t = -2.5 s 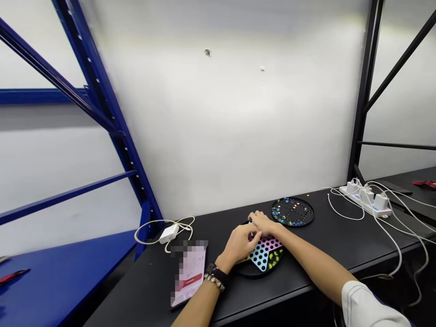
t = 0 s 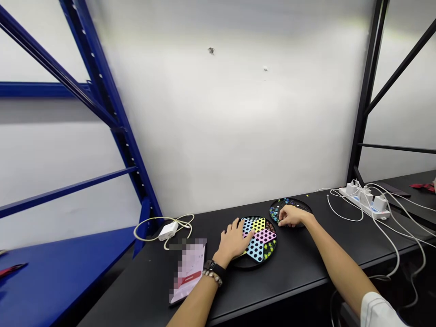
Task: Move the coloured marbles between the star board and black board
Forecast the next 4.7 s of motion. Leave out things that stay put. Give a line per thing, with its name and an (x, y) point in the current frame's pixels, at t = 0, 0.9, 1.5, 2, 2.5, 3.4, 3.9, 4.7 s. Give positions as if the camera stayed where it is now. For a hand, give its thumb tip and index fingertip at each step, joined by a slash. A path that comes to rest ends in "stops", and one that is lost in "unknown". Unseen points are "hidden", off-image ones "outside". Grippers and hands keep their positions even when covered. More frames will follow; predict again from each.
handful of dark blue marbles: hidden hidden (290, 198) (288, 203) (296, 194) (289, 212) (276, 207) (274, 203)
right hand: (280, 225)/(283, 223) (276, 223)/(278, 221) (290, 195)/(289, 201) (289, 203)/(288, 201) (294, 188)/(291, 192) (285, 216)/(290, 215) (272, 205)/(276, 209) (270, 202)/(272, 204)

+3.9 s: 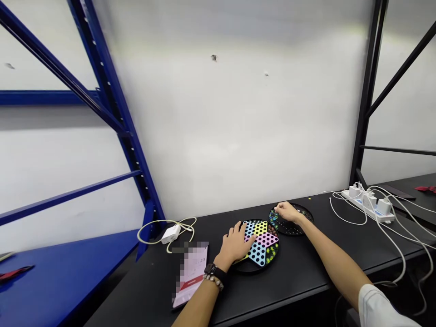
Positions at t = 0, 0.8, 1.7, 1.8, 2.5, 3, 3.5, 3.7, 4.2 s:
multicoloured star game board: (255, 243) (255, 243) (255, 243) (255, 242) (249, 236) stops
handful of dark blue marbles: (278, 210) (276, 206) (276, 222) (275, 221) (261, 216) (244, 247) (245, 253) (246, 254) (249, 250)
left hand: (253, 235)/(246, 223) (253, 235)/(246, 223) (254, 235)/(246, 224) (256, 239)/(247, 224) (245, 231)/(234, 224) (240, 231)/(234, 228) stops
right hand: (273, 208)/(278, 212) (272, 205)/(274, 207) (278, 228)/(275, 227) (276, 228)/(275, 226) (255, 211)/(265, 221) (239, 249)/(242, 252) (240, 257)/(242, 254) (240, 257)/(245, 256) (242, 247)/(247, 249)

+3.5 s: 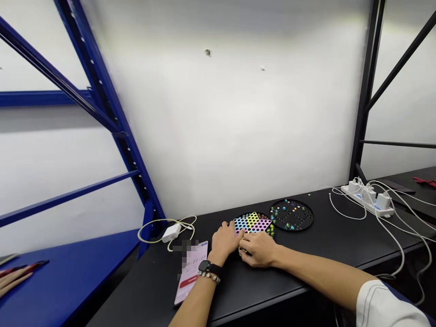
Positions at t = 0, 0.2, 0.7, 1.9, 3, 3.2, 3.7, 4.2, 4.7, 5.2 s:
handful of dark blue marbles: (245, 250) (246, 251) (249, 247) (255, 251) stops
handful of light blue marbles: hidden hidden hidden (280, 219) (279, 209) (291, 197) (285, 209) (285, 210) (292, 206) (278, 211)
right hand: (240, 254)/(242, 251) (240, 254)/(244, 253) (242, 244)/(246, 246) (282, 229)/(281, 227) (275, 211)/(278, 208) (288, 189)/(288, 193) (283, 206)/(284, 207) (282, 207)/(284, 208) (287, 194)/(285, 203) (276, 210)/(275, 212)

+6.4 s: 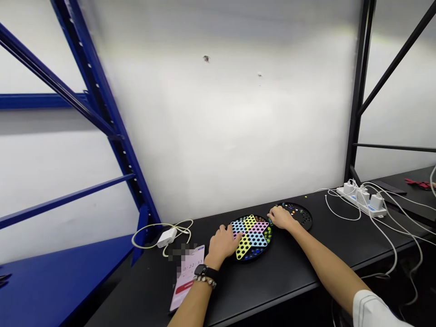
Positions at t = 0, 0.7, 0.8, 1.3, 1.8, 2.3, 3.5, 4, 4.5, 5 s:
handful of light blue marbles: (272, 216) (273, 217) (272, 217) (287, 207) (290, 219) (282, 220) (275, 223) (280, 207) (266, 217) (289, 206)
light blue marble: hidden hidden hidden hidden hidden hidden (281, 253) (270, 233) (261, 215) hidden
left hand: (240, 232)/(232, 230) (240, 232)/(232, 230) (240, 232)/(232, 230) (240, 232)/(232, 230) (240, 232)/(232, 230) (240, 232)/(232, 230) (245, 227)/(241, 216) (286, 260)/(283, 262) (264, 217)/(264, 213) (252, 216)/(254, 214)
right hand: (269, 215)/(271, 219) (271, 223)/(272, 222) (271, 221)/(272, 221) (286, 204)/(288, 205) (292, 233)/(290, 224) (283, 234)/(282, 227) (278, 230)/(278, 231) (276, 202)/(277, 203) (263, 205)/(263, 214) (286, 204)/(287, 203)

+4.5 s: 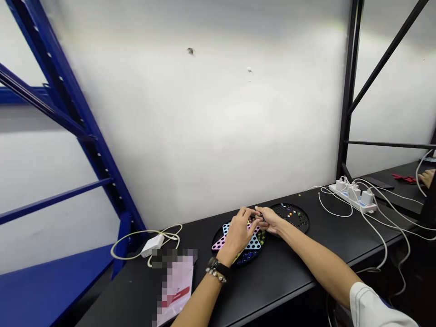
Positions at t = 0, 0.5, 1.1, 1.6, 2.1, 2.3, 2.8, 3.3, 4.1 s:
handful of light blue marbles: (260, 218) (284, 206) (283, 207) (232, 232) (217, 254) (217, 253) (218, 253) (222, 256) (222, 256)
left hand: (257, 218)/(257, 215) (245, 218)/(247, 216) (237, 239)/(239, 230) (228, 220)/(229, 220) (220, 214)/(220, 215) (219, 213)/(219, 214) (219, 212)/(219, 213) (224, 214)/(225, 215) (224, 214)/(226, 217)
right hand: (256, 205)/(256, 215) (280, 203)/(282, 202) (279, 205)/(281, 204) (228, 229)/(233, 236) (211, 260)/(215, 257) (209, 260)/(212, 249) (210, 259)/(211, 250) (290, 207)/(290, 205) (267, 213)/(270, 214)

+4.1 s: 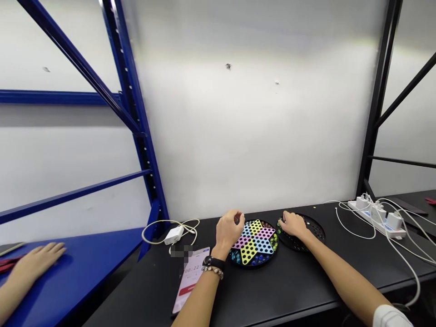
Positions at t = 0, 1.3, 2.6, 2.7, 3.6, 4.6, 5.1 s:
handful of green marbles: (281, 223) (280, 226) (280, 228) (280, 228) (313, 210) (246, 223) (237, 227)
left hand: (242, 215)/(243, 218) (247, 217)/(248, 221) (249, 218)/(249, 222) (249, 218)/(249, 222) (249, 218)/(250, 222) (233, 210)/(235, 213) (232, 210)/(234, 213)
right hand: (281, 220)/(284, 222) (278, 223)/(279, 223) (279, 228)/(278, 229) (278, 228)/(278, 230) (309, 203)/(310, 212) (244, 226)/(245, 226) (232, 235)/(230, 227)

